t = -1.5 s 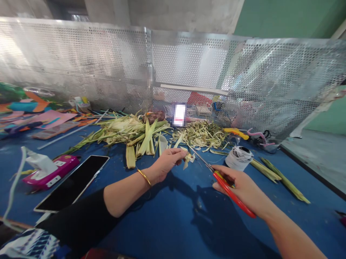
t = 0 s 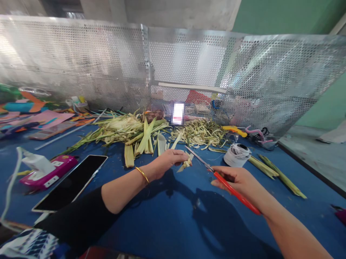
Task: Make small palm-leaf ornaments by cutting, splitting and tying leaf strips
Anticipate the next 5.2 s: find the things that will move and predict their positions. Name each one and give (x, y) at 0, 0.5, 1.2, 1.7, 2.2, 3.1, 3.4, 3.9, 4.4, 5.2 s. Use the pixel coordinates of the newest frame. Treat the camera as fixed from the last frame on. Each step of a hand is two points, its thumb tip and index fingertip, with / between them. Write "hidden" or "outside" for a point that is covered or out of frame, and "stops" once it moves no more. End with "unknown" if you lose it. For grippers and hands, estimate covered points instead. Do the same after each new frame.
red and yellow handled scissors: (220, 178) (218, 175) (220, 170) (220, 174) (222, 181) (221, 177) (221, 169) (220, 177) (222, 181) (223, 170)
small folded leaf ornament: (187, 162) (189, 155) (181, 148) (188, 156) (187, 164) (188, 162) (189, 155) (185, 159) (185, 163) (188, 157)
left hand: (190, 158)/(191, 166) (192, 157)/(189, 158) (185, 151)/(186, 149) (189, 150)/(191, 157) (191, 160)/(193, 165) (192, 157)/(192, 162) (192, 156)/(191, 158) (190, 154)/(192, 162) (189, 159)/(193, 167) (193, 155)/(194, 159)
right hand: (211, 181)/(206, 171) (216, 177)/(214, 168) (213, 175)/(211, 164) (212, 180)/(208, 167) (212, 187)/(205, 172) (212, 181)/(208, 170) (214, 175)/(211, 163) (212, 184)/(207, 169) (213, 184)/(205, 172) (216, 176)/(211, 163)

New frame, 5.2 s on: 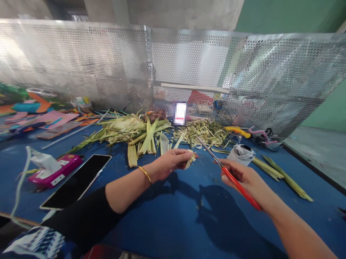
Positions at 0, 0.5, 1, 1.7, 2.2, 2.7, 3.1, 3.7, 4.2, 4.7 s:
red and yellow handled scissors: (226, 171) (225, 172) (224, 175) (225, 177) (220, 180) (218, 184) stops
small folded leaf ornament: (191, 158) (186, 150) (186, 148) (187, 148) (186, 154) (199, 153) (200, 149) (200, 151) (199, 151) (200, 148)
left hand: (196, 156)/(197, 159) (187, 147)/(184, 145) (188, 148)/(183, 145) (189, 149)/(185, 146) (187, 148)/(185, 147) (201, 148)/(195, 149) (211, 148)/(201, 154) (209, 151)/(201, 156) (205, 149)/(197, 155) (209, 153)/(200, 157)
right hand: (219, 176)/(214, 164) (217, 178)/(213, 164) (215, 180)/(211, 166) (216, 179)/(211, 168) (219, 181)/(214, 173) (200, 158)/(199, 168) (201, 155)/(201, 165) (200, 158)/(201, 170) (201, 158)/(204, 166) (204, 157)/(206, 166)

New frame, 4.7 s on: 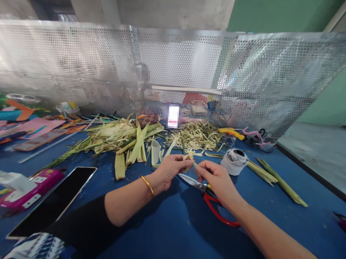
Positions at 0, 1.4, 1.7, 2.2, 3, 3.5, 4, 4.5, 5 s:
red and yellow handled scissors: (210, 195) (210, 195) (210, 195) (210, 193) (212, 181) (227, 188) (227, 188) (227, 188) (213, 181)
small folded leaf ornament: (191, 158) (197, 191) hidden hidden hidden hidden hidden hidden hidden
wide pale leaf piece: (156, 153) (156, 153) (156, 153) (156, 153) (154, 164) (176, 195) (176, 191) (175, 195) (176, 177)
left hand: (200, 163)/(190, 167) (195, 194)/(194, 188) (182, 146)/(181, 148) (144, 119)/(146, 121) (157, 153)/(160, 155) (187, 169)/(184, 164) (185, 170)/(183, 172) (190, 175)/(185, 181) (183, 167)/(180, 172)
right hand: (195, 167)/(198, 176) (191, 187)/(200, 189) (216, 145)/(204, 149) (227, 197)/(210, 177) (216, 180)/(213, 170) (181, 172)/(183, 171) (187, 171)/(188, 172) (188, 170)/(189, 174) (228, 191)/(220, 180)

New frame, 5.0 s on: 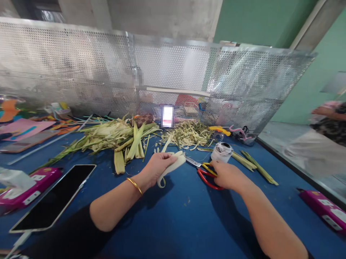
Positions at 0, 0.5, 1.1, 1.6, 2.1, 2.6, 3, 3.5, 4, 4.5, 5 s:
red and yellow handled scissors: (204, 170) (206, 155) (199, 168) (198, 172) (198, 170) (201, 175) (199, 177) stops
wide pale leaf piece: (173, 165) (171, 161) (167, 153) (169, 164) (168, 164) (178, 174) (189, 182) (195, 147) (182, 153) (192, 167) (188, 193)
left hand: (179, 158)/(176, 163) (176, 153)/(173, 157) (170, 146)/(167, 150) (176, 153)/(173, 157) (176, 154)/(173, 157) (183, 166)/(182, 166) (189, 183)/(184, 184) (173, 146)/(172, 152) (184, 164)/(184, 167) (181, 153)/(180, 166) (191, 165)/(189, 170)
right hand: (218, 178)/(210, 170) (205, 164)/(204, 148) (194, 172)/(190, 165) (190, 175)/(188, 172) (191, 172)/(192, 171) (201, 167)/(200, 166) (195, 173)/(196, 178) (200, 158)/(201, 159) (191, 164)/(189, 165) (204, 162)/(202, 162) (189, 168)/(191, 173)

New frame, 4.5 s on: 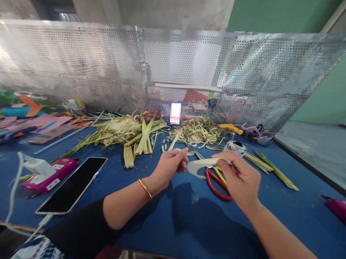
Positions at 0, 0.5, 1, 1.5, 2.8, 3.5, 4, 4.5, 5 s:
wide pale leaf piece: (201, 165) (196, 191) (192, 190) (194, 188) (168, 149) (189, 191) (194, 193) stops
narrow pale leaf strip: hidden hidden hidden hidden (304, 206) (202, 200) stops
left hand: (190, 150)/(188, 163) (200, 163)/(198, 167) (198, 162)/(196, 169) (200, 165)/(197, 172) (169, 141)/(168, 146) (201, 167)/(199, 174) (197, 165)/(199, 171) stops
right hand: (215, 160)/(213, 160) (199, 166)/(200, 171) (199, 165)/(201, 168) (198, 163)/(201, 168) (288, 166)/(288, 176) (199, 164)/(199, 166) (199, 168)/(199, 170) stops

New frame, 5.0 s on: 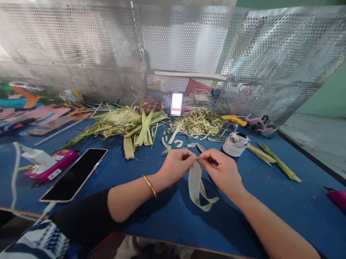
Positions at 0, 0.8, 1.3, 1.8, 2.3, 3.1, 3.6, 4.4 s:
wide pale leaf piece: (195, 183) (189, 177) (190, 170) (178, 142) (179, 144) (176, 132) (177, 139) (191, 175)
pale leaf strip: hidden hidden hidden (206, 178) (193, 162) (224, 140) (228, 167) (200, 174)
left hand: (197, 157)/(198, 164) (197, 154)/(195, 160) (197, 153)/(194, 162) (180, 139)/(182, 145) (184, 135)/(185, 147) (176, 122)/(177, 139) (183, 133)/(184, 143) (201, 153)/(205, 166)
right hand: (199, 159)/(199, 162) (197, 159)/(199, 159) (202, 159)/(201, 162) (216, 184)/(208, 185) (206, 154)/(207, 158) (244, 134)/(245, 135) (223, 144)/(222, 139) (201, 156)/(202, 159)

